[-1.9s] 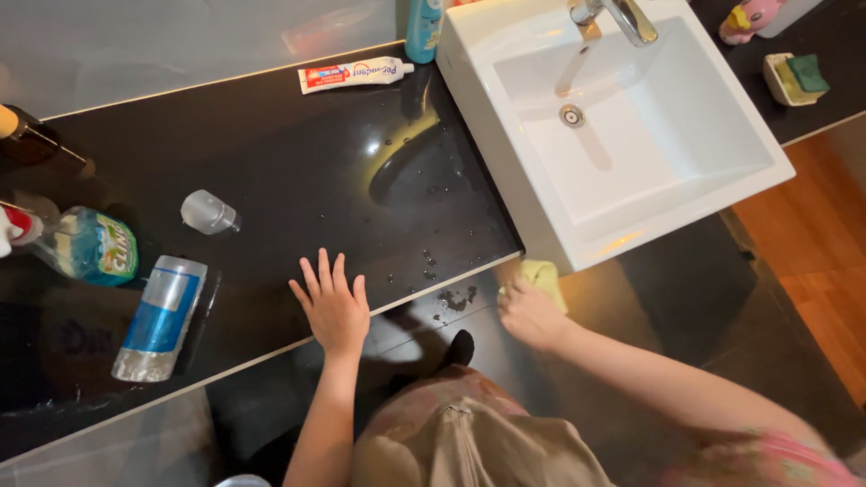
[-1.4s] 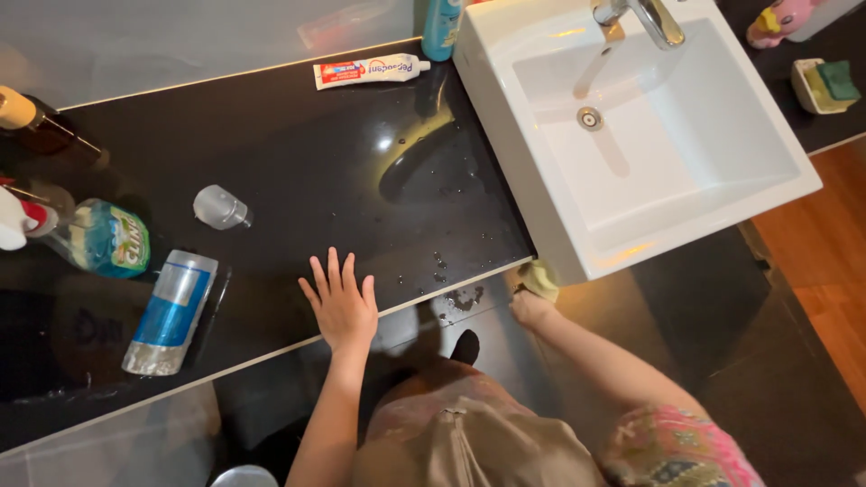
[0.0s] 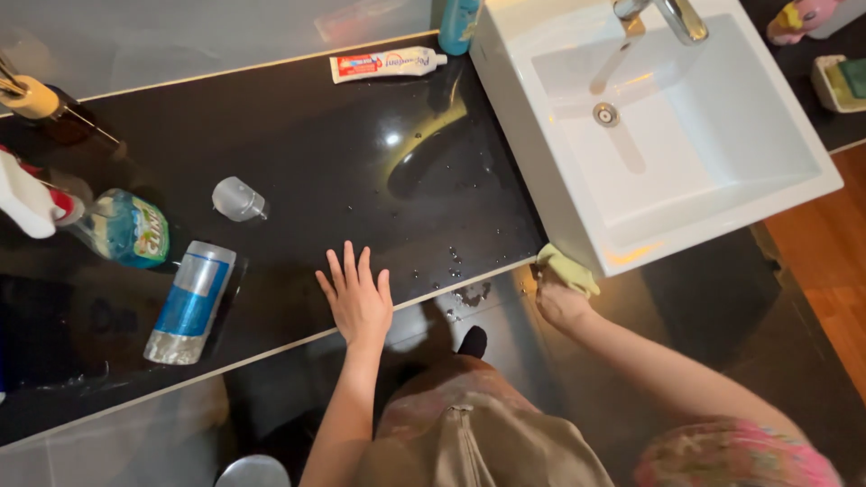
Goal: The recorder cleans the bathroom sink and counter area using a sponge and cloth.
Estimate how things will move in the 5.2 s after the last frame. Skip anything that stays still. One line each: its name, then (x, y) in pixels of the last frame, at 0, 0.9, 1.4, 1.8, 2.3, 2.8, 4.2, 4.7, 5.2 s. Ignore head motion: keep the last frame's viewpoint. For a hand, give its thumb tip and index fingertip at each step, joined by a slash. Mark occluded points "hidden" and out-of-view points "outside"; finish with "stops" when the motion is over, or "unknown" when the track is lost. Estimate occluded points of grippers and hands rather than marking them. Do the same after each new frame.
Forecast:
yellow cleaning cloth: (568, 269) (563, 269) (564, 278) (595, 273) (555, 280) (692, 294) hidden (719, 118) (729, 178)
left hand: (385, 272)/(364, 249) (382, 272)/(361, 249) (380, 273)/(360, 253) (379, 274)/(357, 254) (380, 271)/(359, 251) (378, 274)/(359, 252) (618, 231)/(577, 235) unknown
right hand: (555, 300)/(559, 287) (543, 298)/(552, 285) (553, 306)/(554, 288) (570, 327)/(578, 327) (539, 304)/(535, 279) (704, 308)/(695, 286) (724, 174)/(692, 185) (735, 117)/(713, 111) (746, 162)/(730, 167)

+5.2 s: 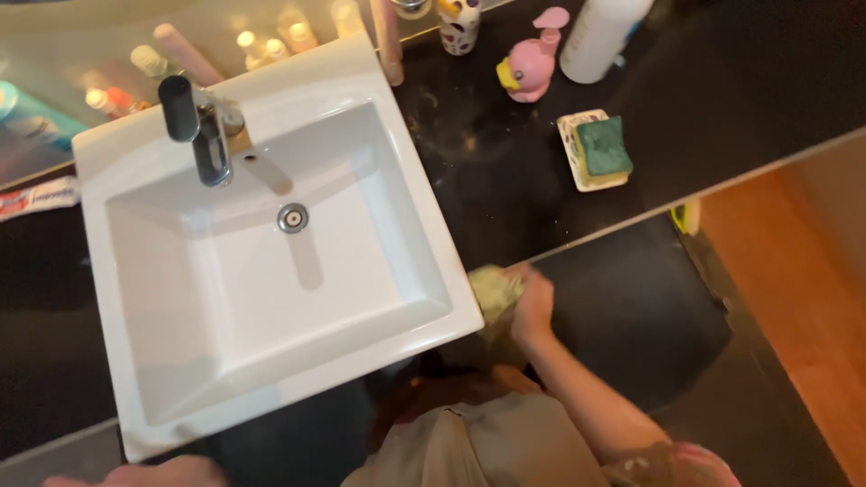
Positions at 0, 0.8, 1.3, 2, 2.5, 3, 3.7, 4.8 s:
yellow cleaning cloth: (494, 291) (459, 238) (438, 262) (425, 222) (357, 52) (351, 24) (375, 48) (330, 58)
right hand: (522, 268)/(501, 273) (468, 209)/(449, 203) (460, 250)/(445, 260) (448, 222)/(431, 207) (368, 55)/(352, 30) (362, 27)/(354, 15) (388, 49)/(380, 26) (346, 53)/(321, 41)

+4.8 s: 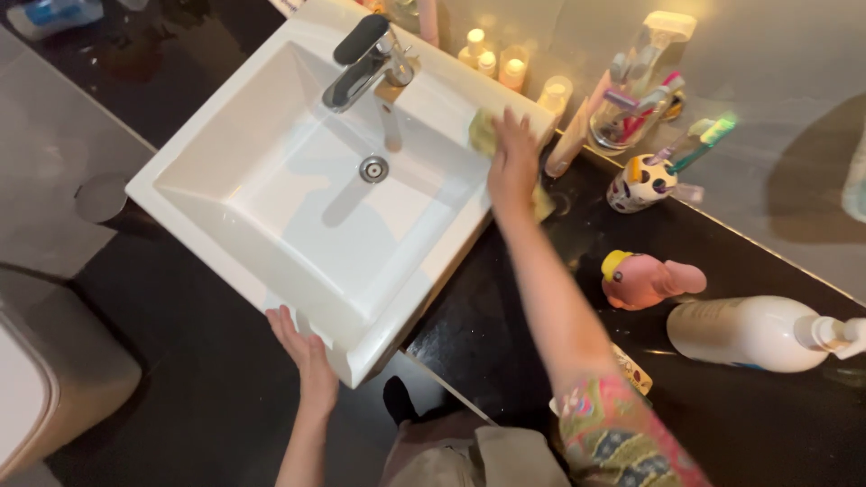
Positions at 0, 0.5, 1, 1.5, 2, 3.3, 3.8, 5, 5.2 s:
yellow cleaning cloth: (487, 135) (493, 163) (524, 166) (514, 178) (368, 345) (454, 279) (481, 282) (399, 393) (392, 366)
left hand: (313, 334)/(280, 306) (314, 334)/(283, 307) (316, 330)/(285, 302) (311, 330)/(282, 301) (297, 339)/(272, 314) (253, 436)/(225, 420) (256, 429)/(234, 413) outside outside/(197, 480)
right hand: (501, 143)/(494, 120) (485, 194)/(468, 188) (514, 171)/(528, 155) (511, 189)/(528, 168) (404, 341)/(385, 327) (436, 282)/(459, 262) (500, 260)/(490, 242) (416, 363)/(415, 344) (404, 375)/(416, 345)

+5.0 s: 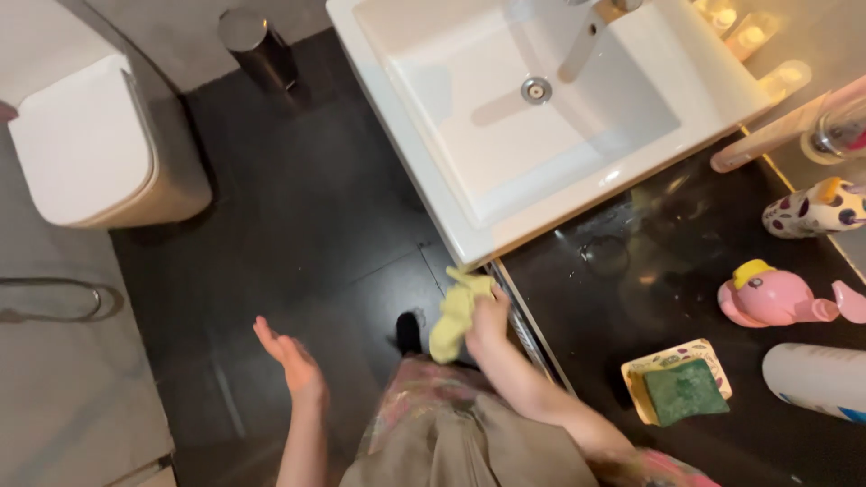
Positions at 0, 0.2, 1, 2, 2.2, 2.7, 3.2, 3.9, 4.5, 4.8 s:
yellow cleaning cloth: (455, 314) (481, 275) (453, 278) (510, 311) (443, 277) (517, 350) (689, 475) (707, 459) stops
patterned soap dish with green and yellow sponge: (678, 384) (678, 384) (678, 384) (678, 384) (678, 384) (678, 384) (646, 386) (627, 379) (597, 350) (501, 244)
left hand: (282, 339)/(260, 322) (280, 325)/(259, 306) (260, 270)/(254, 242) (249, 305)/(244, 279) (263, 305)/(258, 278) (327, 298)/(312, 256) (622, 456)/(648, 373) (604, 398)/(657, 327) (553, 367)/(615, 290) (443, 262)/(493, 157)
right hand: (477, 297)/(481, 280) (478, 293)/(504, 268) (463, 289)/(482, 265) (450, 328)/(453, 324) (391, 311)/(396, 309) (483, 378)/(478, 376) (716, 468)/(752, 462) (643, 424)/(671, 344) (614, 397)/(635, 294) (513, 284)/(545, 187)

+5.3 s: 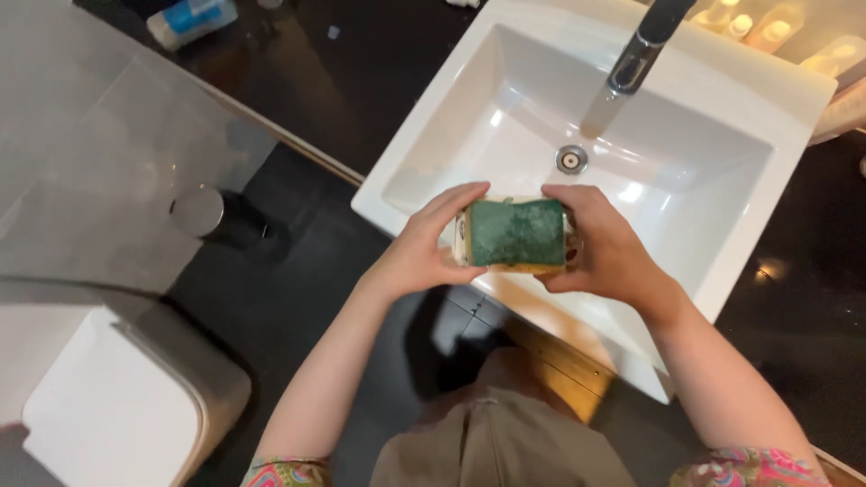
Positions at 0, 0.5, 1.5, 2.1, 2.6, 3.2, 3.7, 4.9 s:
patterned soap dish with green and yellow sponge: (516, 234) (508, 49) (542, 24) outside stops
pink duck soap dispenser: outside outside outside outside outside outside (836, 123) (773, 77)
left hand: (484, 276)/(488, 185) (486, 91)/outside (518, 51)/outside (476, 117)/(497, 38) (525, 215)/(560, 176) (588, 267)/(608, 224) (582, 246)/(600, 202) (609, 257)/(625, 212)
right hand: (544, 278)/(549, 190) (529, 97)/outside (549, 68)/(579, 16) (521, 161)/(557, 97) (781, 271)/(839, 272) (845, 223)/outside (779, 136)/outside outside

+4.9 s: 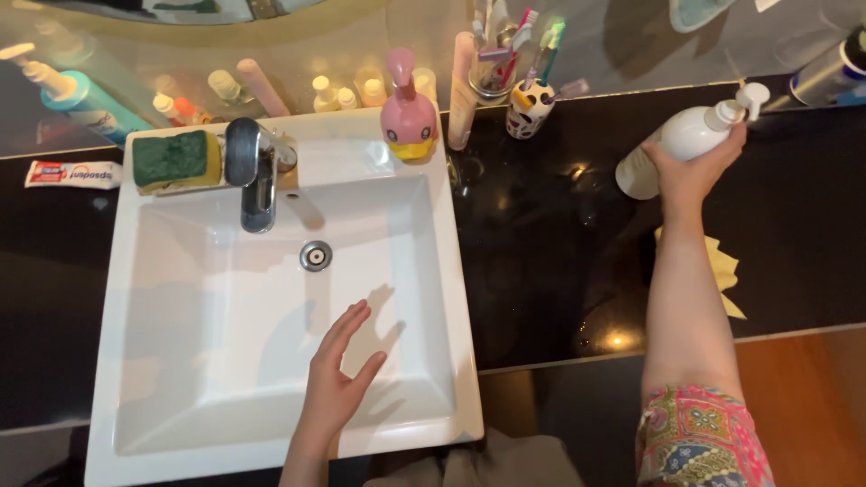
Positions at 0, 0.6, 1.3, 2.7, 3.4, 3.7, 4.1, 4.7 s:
yellow cleaning cloth: (719, 273) (719, 273) (719, 273) (324, 262) (262, 247) (287, 266) (280, 259) (293, 272)
tall white pump bottle: (683, 145) (615, 181) (349, 91) (337, 115) stops
chrome faucet lever: (242, 152) (242, 152) (242, 152) (248, 129) (259, 122) stops
left hand: (383, 352)/(369, 308) (370, 359)/(356, 314) (245, 377)/(229, 332) (266, 163)/(257, 147) (268, 263)/(254, 233) (281, 262)/(283, 250) (265, 241)/(265, 240) (279, 272)/(285, 252)
right hand: (651, 147)/(742, 116) (592, 190)/(659, 157) (321, 113)/(353, 50) (359, 239)/(361, 233) (288, 233)/(280, 219) (299, 229)/(313, 218) (301, 257)/(304, 225) (307, 233)/(301, 233)

